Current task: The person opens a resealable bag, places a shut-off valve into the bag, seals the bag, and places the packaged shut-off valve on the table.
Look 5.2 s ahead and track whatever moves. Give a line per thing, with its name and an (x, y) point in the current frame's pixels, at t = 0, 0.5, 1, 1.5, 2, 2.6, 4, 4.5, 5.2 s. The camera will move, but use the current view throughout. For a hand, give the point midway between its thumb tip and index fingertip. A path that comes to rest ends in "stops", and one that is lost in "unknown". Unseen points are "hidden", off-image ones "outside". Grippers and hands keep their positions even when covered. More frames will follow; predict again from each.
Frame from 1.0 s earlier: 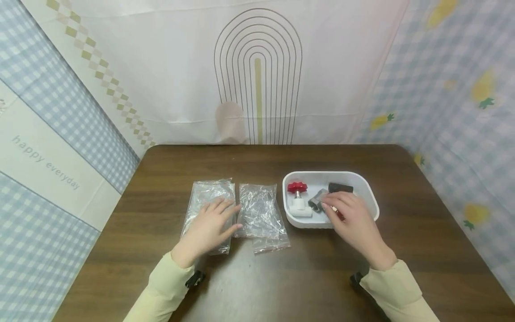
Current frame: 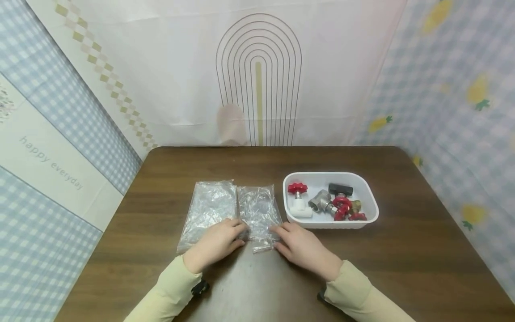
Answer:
clear resealable bag: (258, 213) (257, 214) (257, 211) (254, 212) (255, 215) (260, 216) (258, 226) (256, 228) (255, 231)
left hand: (248, 235) (249, 235) (247, 226) (241, 206) (253, 206) (267, 216) (272, 227) (274, 233) (274, 232)
right hand: (274, 235) (274, 234) (273, 231) (274, 216) (265, 218) (269, 217) (262, 237) stops

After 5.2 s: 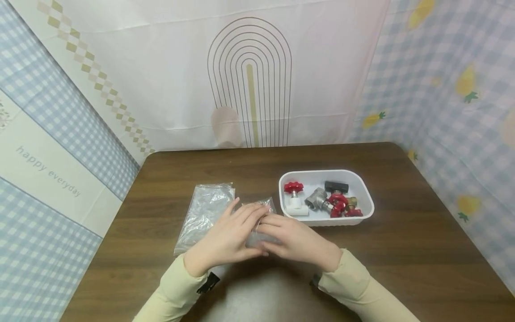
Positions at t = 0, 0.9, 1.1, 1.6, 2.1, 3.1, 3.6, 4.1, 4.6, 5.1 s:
black shut-off valve with red handwheel: (336, 193) (336, 193) (336, 193) (335, 192) (336, 191) (337, 177) (309, 189) (281, 216) (273, 232) (273, 234)
left hand: (270, 231) (263, 224) (263, 225) (263, 226) (263, 225) (263, 222) (264, 217) (261, 216) (268, 227) (276, 232)
right hand: (258, 239) (309, 200) (339, 192) (343, 195) (338, 202) (339, 191) (316, 207) (295, 233) (290, 246) (288, 244)

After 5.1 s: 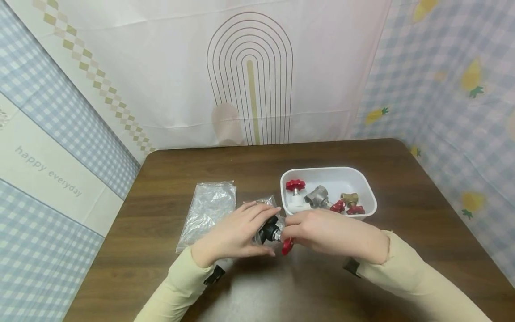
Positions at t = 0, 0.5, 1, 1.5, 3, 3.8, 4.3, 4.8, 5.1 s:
clear resealable bag: (253, 227) (252, 224) (252, 219) (252, 216) (257, 197) (260, 206) (259, 219) (265, 201) (266, 201)
black shut-off valve with red handwheel: (276, 234) (278, 232) (278, 228) (277, 224) (264, 199) (258, 209) (259, 205) (259, 202) (261, 198)
left hand: (279, 231) (283, 234) (281, 229) (281, 226) (278, 207) (295, 213) (297, 221) (295, 228) (282, 228)
right hand: (291, 244) (289, 235) (288, 231) (286, 228) (283, 213) (285, 224) unknown

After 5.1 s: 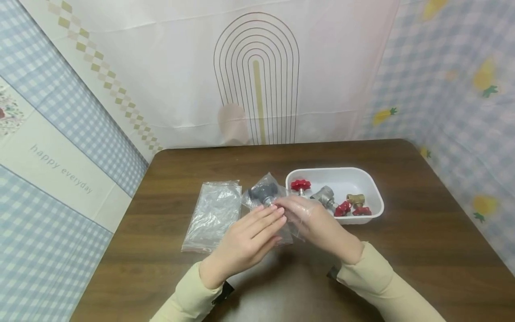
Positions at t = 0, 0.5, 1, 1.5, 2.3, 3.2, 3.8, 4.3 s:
clear resealable bag: (270, 200) (267, 207) (275, 226) (273, 227) (260, 227) (278, 225) stops
black shut-off valve with red handwheel: (266, 198) (262, 201) (268, 217) (275, 234) (261, 229) (285, 233) stops
left hand: (286, 228) (287, 224) (282, 223) (273, 214) (262, 210) stops
right hand: (282, 209) (277, 211) (274, 224) (280, 216) (290, 217) (291, 218) (296, 217) (300, 215)

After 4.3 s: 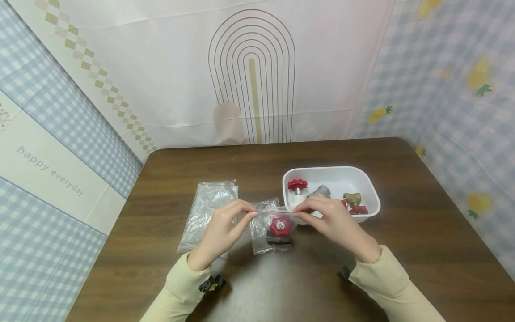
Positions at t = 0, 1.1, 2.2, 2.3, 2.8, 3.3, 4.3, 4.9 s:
clear resealable bag: (276, 226) (275, 224) (272, 217) stops
left hand: (258, 214) (268, 207) (263, 196) (263, 197) (262, 202) (261, 203) stops
right hand: (298, 215) (273, 209) (265, 197) (265, 198) (265, 203) (263, 205) (268, 208) (280, 208)

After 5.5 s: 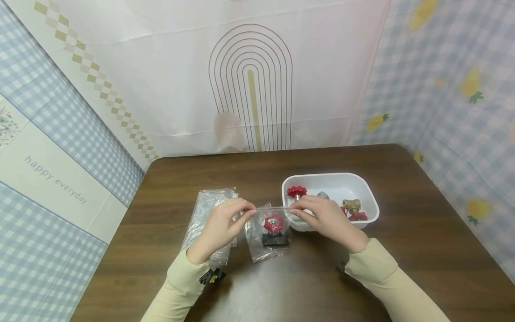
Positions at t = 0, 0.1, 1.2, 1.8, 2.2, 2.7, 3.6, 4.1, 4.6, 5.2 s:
clear resealable bag: (272, 226) (272, 226) (273, 231) (271, 230) (268, 230) (262, 217) (261, 204) (263, 209) (262, 210) (261, 205)
black shut-off valve with red handwheel: (274, 231) (275, 231) (276, 234) (275, 234) (273, 233) (265, 223) (268, 201) (267, 201) (268, 202) (261, 202)
clear resealable bag: (264, 233) (264, 233) (264, 233) (264, 233) (264, 233) (264, 233) (259, 213) hidden hidden hidden
left hand: (257, 212) (257, 212) (283, 216) (257, 215) (246, 215) (245, 197) (248, 222) (247, 229) (247, 228) (238, 202)
right hand: (293, 214) (294, 214) (287, 220) (287, 221) (288, 222) (283, 204) (283, 218) (287, 233) (284, 236) (282, 249)

